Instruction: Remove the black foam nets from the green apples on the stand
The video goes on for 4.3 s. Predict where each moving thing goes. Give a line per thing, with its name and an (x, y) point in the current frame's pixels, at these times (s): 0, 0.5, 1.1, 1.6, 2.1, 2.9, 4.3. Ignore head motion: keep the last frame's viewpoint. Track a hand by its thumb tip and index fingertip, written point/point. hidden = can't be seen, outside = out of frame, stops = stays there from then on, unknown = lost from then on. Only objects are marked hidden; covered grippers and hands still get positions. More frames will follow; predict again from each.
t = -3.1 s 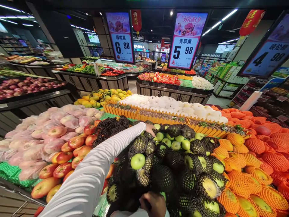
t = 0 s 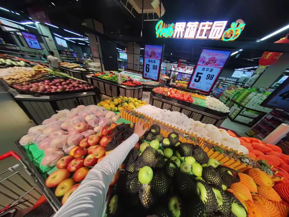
green apple: (145, 175) (145, 175) (145, 175) (145, 175) (146, 174) (170, 203) (171, 206)
black foam net: hidden (120, 134) outside outside outside outside (173, 206)
left hand: (147, 127)/(144, 124) (123, 137)/(123, 137) outside (132, 153)/(130, 149) (148, 183)/(149, 167) outside/(177, 196) (166, 196)/(164, 190)

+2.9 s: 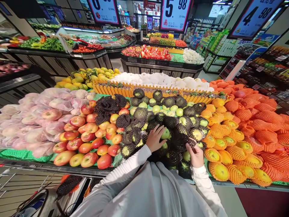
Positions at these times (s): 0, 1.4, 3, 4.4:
green apple: (164, 133) (165, 134) (165, 147) (148, 94)
black foam net: (188, 142) (166, 133) (163, 146) (147, 94)
left hand: (167, 140)/(167, 128) (160, 130)/(158, 128) (160, 141)/(163, 139) (150, 100)/(150, 91)
right hand: (187, 144)/(186, 146) (173, 133)/(173, 133) (158, 158)/(166, 136) (154, 143)/(153, 133)

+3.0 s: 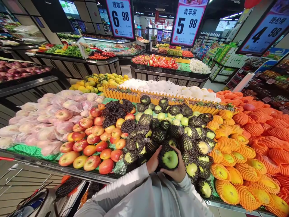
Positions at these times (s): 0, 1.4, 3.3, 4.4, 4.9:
green apple: (169, 159) (153, 103) (141, 107) stops
black foam net: (168, 157) (152, 102) (141, 107) stops
green apple: hidden hidden hidden (160, 126) (169, 145)
left hand: (164, 151)/(168, 149) (156, 107)/(156, 98) (140, 121)/(144, 114) (157, 133)/(165, 120) (152, 129)/(157, 122)
right hand: (161, 170)/(171, 147) (158, 152)/(157, 141) (160, 148)/(158, 143) (161, 148)/(165, 137) (165, 147)/(174, 137)

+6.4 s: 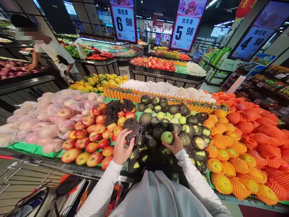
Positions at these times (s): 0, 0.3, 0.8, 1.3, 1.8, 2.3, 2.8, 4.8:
green apple: (167, 138) (169, 139) (166, 139) (167, 138) (169, 139) (169, 139) (170, 139) (169, 160)
black foam net: (134, 134) (125, 143) (115, 154) (135, 162) (169, 155) (172, 170) (170, 141) (170, 159)
left hand: (133, 139)/(132, 132) (124, 149)/(122, 142) (113, 158)/(113, 152) (134, 168)/(135, 164) (168, 179)/(173, 170) (174, 172)/(175, 167) (166, 139)/(166, 137) (163, 159)/(168, 148)
right hand: (163, 143)/(170, 133) (166, 146)/(169, 132) (163, 145)/(168, 132) (168, 147)/(164, 132) (175, 155)/(166, 159) (177, 174)/(175, 163) (177, 139)/(175, 140) unknown

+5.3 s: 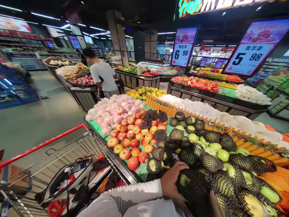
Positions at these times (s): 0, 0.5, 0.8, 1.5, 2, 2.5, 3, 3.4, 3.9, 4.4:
green apple: (191, 184) (183, 183) (182, 181) (171, 123) (174, 123) (177, 133) (177, 119) (175, 119) (169, 120) (175, 122)
black foam net: (193, 184) (183, 183) (182, 182) (171, 123) (174, 123) (177, 133) (177, 119) (174, 119) (169, 120) (175, 122)
left hand: (190, 216)/(189, 169) (185, 203)/(182, 166) (182, 193)/(181, 165) (171, 127)/(171, 118) (172, 131)/(177, 127) (179, 141)/(179, 130) (178, 125)/(179, 114) (177, 125)/(175, 113) (172, 121)/(167, 117) (181, 127)/(178, 117)

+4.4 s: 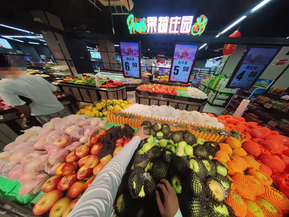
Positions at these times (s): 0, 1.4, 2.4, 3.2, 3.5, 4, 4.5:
green apple: (147, 148) (163, 187) (181, 171) (180, 175) (169, 174) (169, 180) (171, 180)
left hand: (149, 137)/(145, 127) (157, 199)/(168, 176) unknown
right hand: (159, 192)/(157, 186) (158, 192)/(168, 174) (189, 172)/(182, 169) (174, 186)/(181, 168) (163, 184)/(165, 168) (159, 187)/(166, 168) (163, 185)/(174, 173)

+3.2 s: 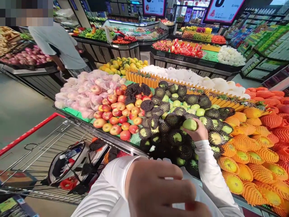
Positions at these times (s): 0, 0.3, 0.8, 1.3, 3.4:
green apple: (190, 125) (179, 125) (179, 127) (181, 127) (164, 143)
black foam net: hidden hidden hidden (131, 101) (161, 145)
left hand: (193, 191)/outside (150, 163)/(153, 187) (141, 114)/(141, 113) (132, 105)/(131, 104) (160, 136)/(161, 137)
right hand: (184, 128)/(193, 119) (174, 128)/(178, 119) (171, 128)/(179, 118) (175, 126)/(185, 121) (169, 148)/(168, 149)

